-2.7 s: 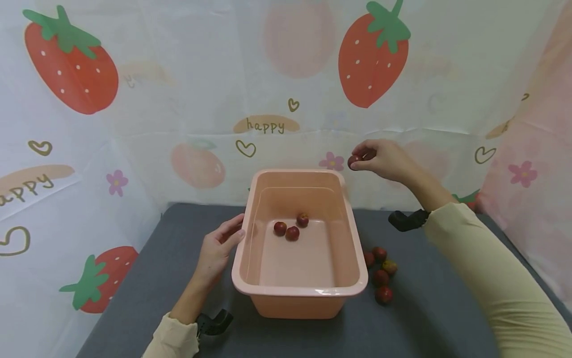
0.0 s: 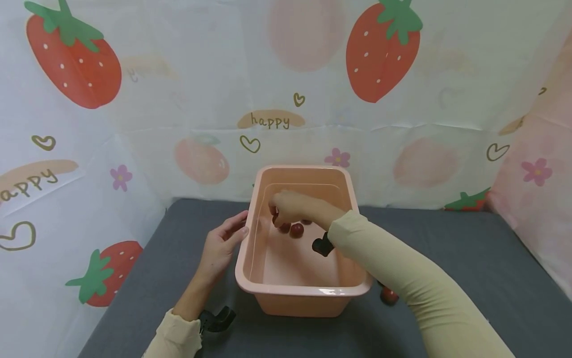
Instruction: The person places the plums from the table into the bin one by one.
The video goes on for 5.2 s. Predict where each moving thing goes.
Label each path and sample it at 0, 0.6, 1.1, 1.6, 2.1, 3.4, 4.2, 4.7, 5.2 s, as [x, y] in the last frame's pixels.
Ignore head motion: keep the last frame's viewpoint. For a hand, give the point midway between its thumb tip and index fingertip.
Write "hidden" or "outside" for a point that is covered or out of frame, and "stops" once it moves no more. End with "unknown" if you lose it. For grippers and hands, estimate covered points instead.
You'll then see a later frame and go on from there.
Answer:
dark red plum: [277, 220] [294, 242] stops
yellow-red plum: [396, 267] [396, 267] [396, 267] [396, 267] [396, 267] [397, 267] [403, 252] [403, 233] [395, 214]
right hand: [272, 221] [278, 208] [304, 184] [367, 199] [381, 241] [382, 258] [390, 242] [392, 225] [384, 207]

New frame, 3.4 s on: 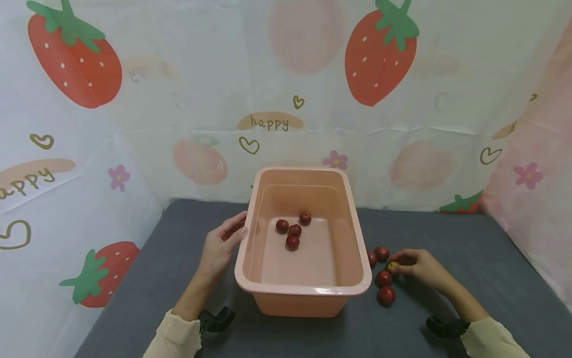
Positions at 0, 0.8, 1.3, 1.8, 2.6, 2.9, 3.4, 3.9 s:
yellow-red plum: [393, 267] [399, 253] [400, 234] [392, 215] [365, 176] [347, 169] [320, 167] [294, 172]
right hand: [378, 259] [387, 243] [389, 226] [381, 209] [356, 174] [338, 167] [314, 165] [288, 171]

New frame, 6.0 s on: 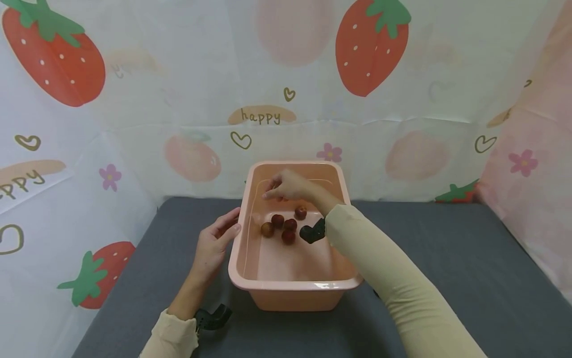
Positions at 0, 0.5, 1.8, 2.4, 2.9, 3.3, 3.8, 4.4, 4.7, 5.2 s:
red plum: [382, 287] [382, 287] [382, 287] [382, 287] [378, 289] [374, 291] [371, 293] [369, 294] [373, 285] [378, 269]
right hand: [263, 196] [273, 186] [374, 232] [375, 267] [372, 277] [367, 279] [360, 283] [358, 282] [361, 274] [368, 259]

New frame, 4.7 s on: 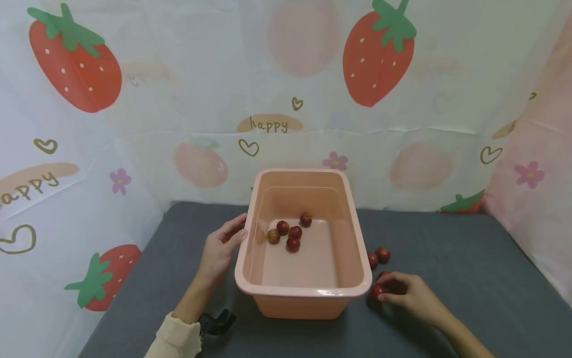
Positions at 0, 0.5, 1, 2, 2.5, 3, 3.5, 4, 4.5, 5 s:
red plum: [378, 292] [383, 277] [389, 259] [380, 193] [360, 172] [332, 165] [315, 180] [304, 191] [309, 197] [311, 199]
right hand: [366, 281] [373, 266] [380, 250] [370, 190] [349, 170] [322, 162] [306, 176] [296, 185] [300, 192] [301, 195]

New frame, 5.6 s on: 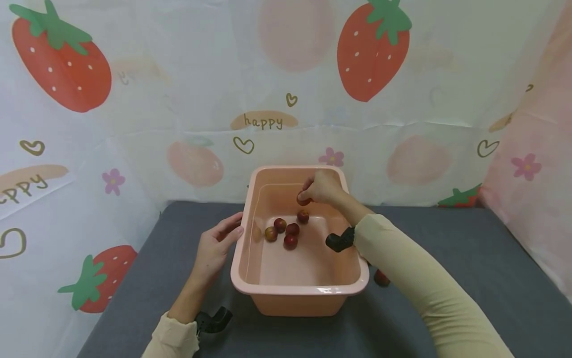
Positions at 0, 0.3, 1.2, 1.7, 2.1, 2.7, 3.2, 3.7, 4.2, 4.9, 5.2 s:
red plum: [303, 198] [300, 244] stops
red plum: [382, 278] [382, 278] [382, 278] [382, 278] [382, 278] [382, 278] [381, 277] [381, 277] [383, 275] [388, 262] [392, 257]
right hand: [296, 196] [296, 196] [325, 177] [373, 208] [378, 236] [373, 254] [368, 264] [367, 267] [370, 264] [376, 253] [380, 247]

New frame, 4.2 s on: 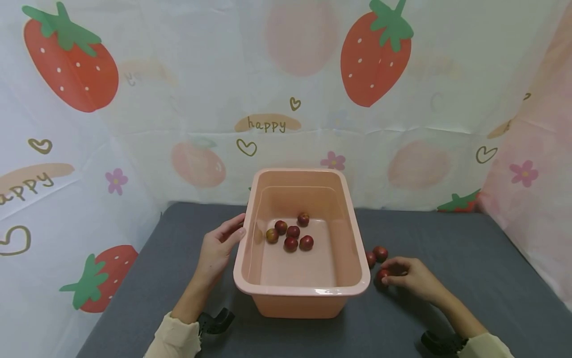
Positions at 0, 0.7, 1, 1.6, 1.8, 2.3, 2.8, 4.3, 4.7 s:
red plum: [383, 277] [389, 264] [393, 259] [399, 250] [400, 245] [395, 225] [379, 204] [304, 175] [287, 186]
right hand: [370, 267] [376, 256] [380, 250] [387, 239] [388, 235] [383, 218] [368, 199] [297, 173] [280, 184]

